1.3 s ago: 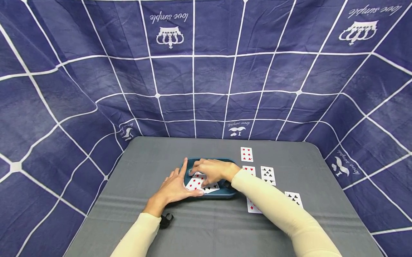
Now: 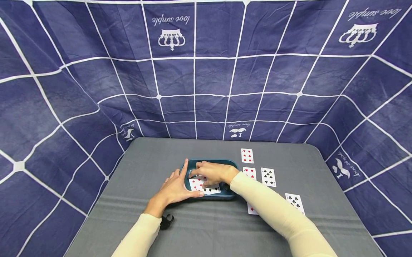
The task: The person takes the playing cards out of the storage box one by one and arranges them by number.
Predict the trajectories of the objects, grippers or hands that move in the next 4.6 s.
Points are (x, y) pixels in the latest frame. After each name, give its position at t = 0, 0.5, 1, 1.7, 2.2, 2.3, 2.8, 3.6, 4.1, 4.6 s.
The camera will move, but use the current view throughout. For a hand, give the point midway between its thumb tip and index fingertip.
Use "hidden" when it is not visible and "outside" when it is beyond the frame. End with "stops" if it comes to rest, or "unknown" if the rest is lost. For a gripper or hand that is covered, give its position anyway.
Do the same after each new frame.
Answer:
six of diamonds playing card: (198, 184) (200, 183) (202, 179) (207, 172) (213, 166) (216, 165) (227, 161) (249, 152) (259, 152) (265, 155)
right hand: (193, 186) (193, 186) (196, 182) (200, 176) (209, 170) (211, 169) (223, 164) (244, 153) (254, 155) (260, 157)

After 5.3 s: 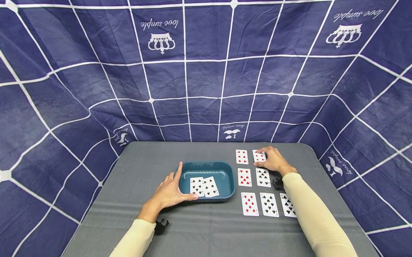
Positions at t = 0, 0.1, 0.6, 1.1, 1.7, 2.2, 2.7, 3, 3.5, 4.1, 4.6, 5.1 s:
six of spades playing card: (210, 187) (210, 187) (210, 187) (210, 187) (210, 187) (210, 187) (209, 188) (209, 188) (209, 188) (208, 184) (208, 178) (214, 168)
right hand: (255, 159) (255, 159) (254, 157) (247, 152) (221, 161) (204, 185) (205, 192) (205, 193) (205, 192) (206, 188) (207, 182) (214, 172)

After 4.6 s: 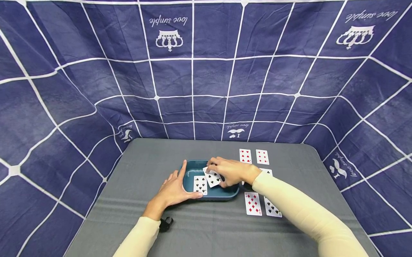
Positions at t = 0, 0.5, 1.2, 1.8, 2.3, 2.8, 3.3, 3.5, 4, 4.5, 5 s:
six of spades playing card: (212, 177) (219, 167) (239, 155) (260, 154) (270, 155) (279, 156) (281, 157) stops
right hand: (211, 181) (219, 171) (239, 159) (260, 159) (270, 160) (277, 161) (280, 163) (280, 163) (280, 163) (280, 161) (276, 156)

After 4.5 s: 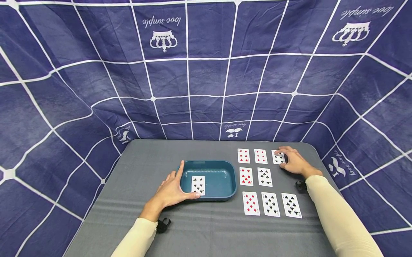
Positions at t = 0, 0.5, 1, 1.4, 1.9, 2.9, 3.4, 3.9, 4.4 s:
right hand: (278, 160) (274, 155) (261, 152) (248, 152) (232, 159) (204, 178) (195, 188) (193, 192) (193, 193)

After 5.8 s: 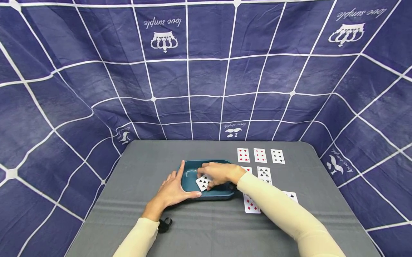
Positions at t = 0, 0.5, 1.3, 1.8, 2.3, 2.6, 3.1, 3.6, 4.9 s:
seven of spades playing card: (205, 182) (208, 176) (218, 173) (225, 171) (231, 168) (238, 168) (250, 168) (263, 167) (283, 175)
right hand: (200, 186) (200, 180) (207, 179) (214, 178) (221, 170) (230, 168) (245, 168) (258, 165) (282, 180)

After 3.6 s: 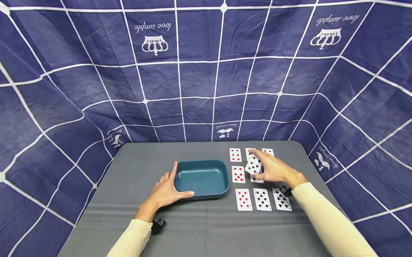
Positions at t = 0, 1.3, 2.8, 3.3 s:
seven of spades playing card: (254, 166) (273, 172) stops
right hand: (249, 164) (273, 178) stops

